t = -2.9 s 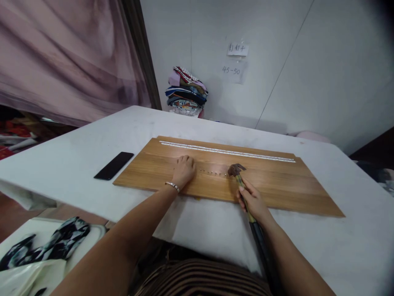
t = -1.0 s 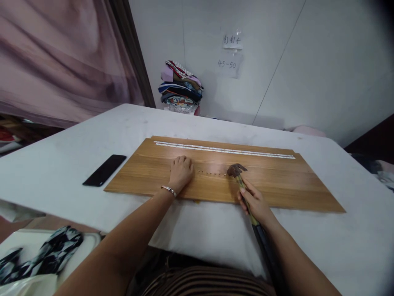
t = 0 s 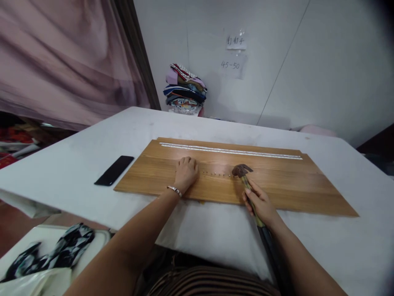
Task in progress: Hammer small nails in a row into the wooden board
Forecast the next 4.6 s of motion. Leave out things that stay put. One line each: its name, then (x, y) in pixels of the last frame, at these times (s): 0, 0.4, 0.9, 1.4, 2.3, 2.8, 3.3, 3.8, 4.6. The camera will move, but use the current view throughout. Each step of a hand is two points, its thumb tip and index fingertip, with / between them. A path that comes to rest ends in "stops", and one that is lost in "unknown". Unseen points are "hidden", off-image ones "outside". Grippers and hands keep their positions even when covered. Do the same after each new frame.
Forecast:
left hand: (196, 165)/(196, 165) (196, 165)/(196, 165) (196, 165)/(195, 165) (196, 165)/(196, 165) (174, 176)/(175, 175) (175, 171)/(175, 174) (173, 172)/(175, 173) (172, 171)/(174, 172) (174, 166)/(174, 168)

